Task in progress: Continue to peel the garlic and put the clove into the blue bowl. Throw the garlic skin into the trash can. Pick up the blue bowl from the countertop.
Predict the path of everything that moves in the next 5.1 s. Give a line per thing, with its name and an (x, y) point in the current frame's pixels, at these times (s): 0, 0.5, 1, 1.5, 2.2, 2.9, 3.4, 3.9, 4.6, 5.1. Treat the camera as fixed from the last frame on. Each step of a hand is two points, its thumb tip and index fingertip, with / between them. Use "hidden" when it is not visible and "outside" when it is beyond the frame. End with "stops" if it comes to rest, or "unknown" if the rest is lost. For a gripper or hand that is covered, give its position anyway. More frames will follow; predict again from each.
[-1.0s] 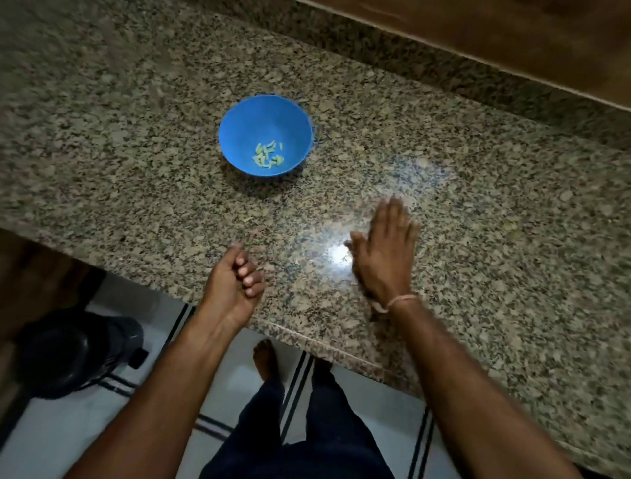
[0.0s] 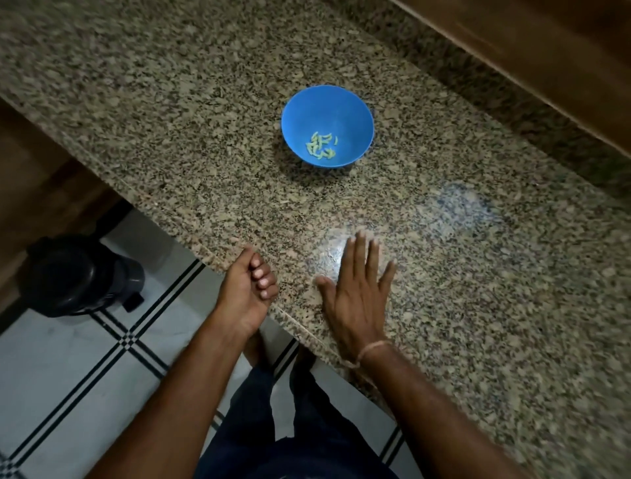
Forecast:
left hand: (252, 245)/(255, 264) (254, 244)/(257, 265) (255, 240)/(258, 261) (237, 240)/(234, 262) outside outside (21, 294)/(53, 289) (55, 286)/(50, 275) outside (189, 233)/(190, 207)
right hand: (322, 273)/(356, 240) (315, 253)/(315, 229) (315, 247)/(315, 236) (280, 254)/(277, 268) outside outside (64, 270)/(62, 279) (54, 266)/(50, 266) outside (211, 236)/(225, 225)

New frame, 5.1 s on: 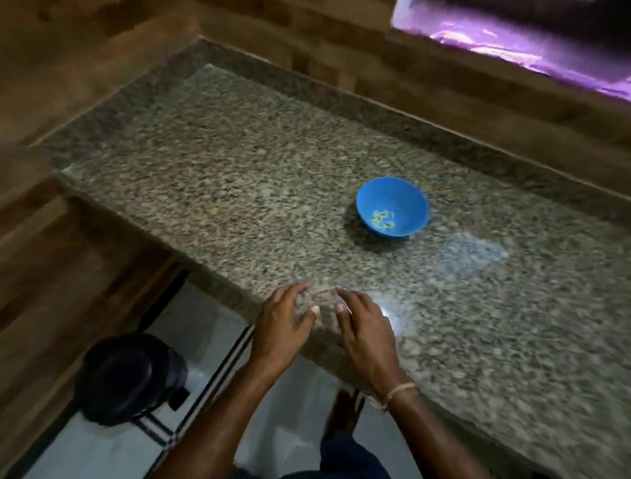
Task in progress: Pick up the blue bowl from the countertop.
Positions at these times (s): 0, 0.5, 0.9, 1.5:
left hand: (314, 305)/(307, 284) (369, 271)/(365, 260) (363, 255)/(368, 255) (370, 211)/(358, 189)
right hand: (339, 304)/(337, 294) (404, 285)/(411, 270) (396, 274)/(409, 254) (412, 225)/(428, 212)

